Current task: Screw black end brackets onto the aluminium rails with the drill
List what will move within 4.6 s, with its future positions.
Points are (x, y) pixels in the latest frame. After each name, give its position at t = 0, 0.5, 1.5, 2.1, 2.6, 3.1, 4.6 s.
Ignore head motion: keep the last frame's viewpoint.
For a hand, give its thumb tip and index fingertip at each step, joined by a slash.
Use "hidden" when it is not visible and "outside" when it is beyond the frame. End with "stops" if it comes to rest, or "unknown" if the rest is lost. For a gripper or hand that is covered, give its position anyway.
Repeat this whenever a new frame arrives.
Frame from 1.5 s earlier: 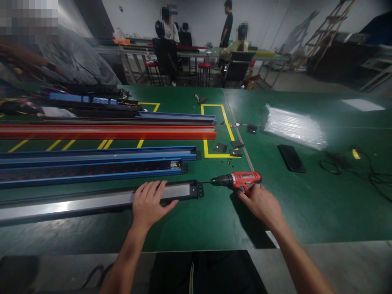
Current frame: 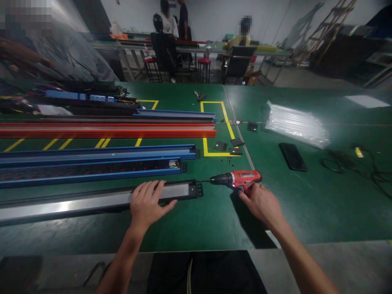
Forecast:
silver and black aluminium rail: (96, 202) (94, 203) (76, 220) (76, 220) (76, 220) (89, 206) (81, 206)

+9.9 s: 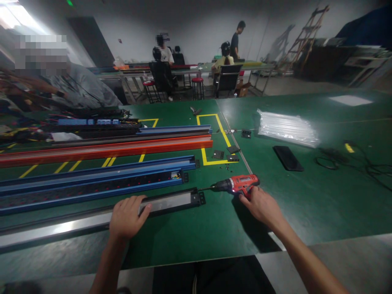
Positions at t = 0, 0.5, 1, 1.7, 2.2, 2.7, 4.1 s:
left hand: (149, 205)/(144, 199) (148, 205)/(144, 198) (148, 205)/(145, 199) (149, 204)/(145, 199) (153, 204)/(150, 196) (194, 205)/(201, 189) (194, 206)/(200, 192)

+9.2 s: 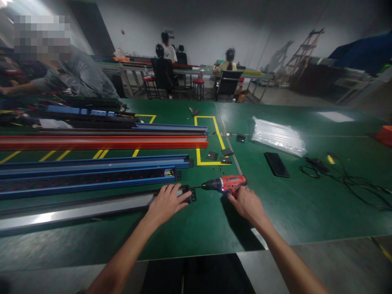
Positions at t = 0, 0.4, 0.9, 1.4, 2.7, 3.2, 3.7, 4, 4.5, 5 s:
silver and black aluminium rail: (91, 210) (90, 210) (91, 210) (92, 209) (100, 209) (109, 202) (120, 188) (117, 185) (109, 199) (94, 222)
left hand: (185, 202)/(190, 192) (185, 203)/(190, 192) (185, 203)/(190, 192) (185, 203)/(190, 191) (185, 203)/(190, 191) (185, 203)/(190, 193) (185, 202)/(190, 192) (186, 192)/(189, 179) (187, 193)/(185, 179) (188, 201)/(186, 184)
right hand: (229, 193)/(238, 195) (229, 193)/(239, 194) (229, 193)/(239, 194) (229, 193)/(239, 194) (228, 193)/(239, 194) (230, 193)/(238, 195) (229, 194)/(237, 196) (227, 194)/(237, 195) (228, 197)/(235, 194) (239, 202)/(240, 196)

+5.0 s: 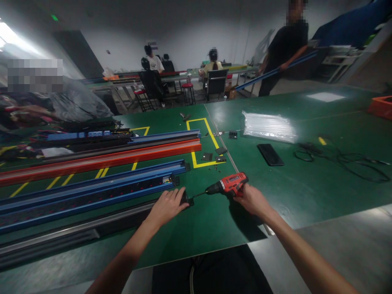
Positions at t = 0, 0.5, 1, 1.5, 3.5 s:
red cordless drill: (233, 183) (244, 186) (254, 195) (264, 219) (252, 227)
silver and black aluminium rail: (92, 233) (87, 239) (122, 225) stops
left hand: (188, 203)/(184, 188) (187, 207)/(185, 191) (195, 188)/(192, 181) (209, 170)/(210, 172) (186, 207)/(189, 203)
right hand: (237, 197)/(238, 191) (247, 199)/(250, 197) (255, 206)/(258, 208) (268, 237)/(266, 234) (263, 257)/(243, 246)

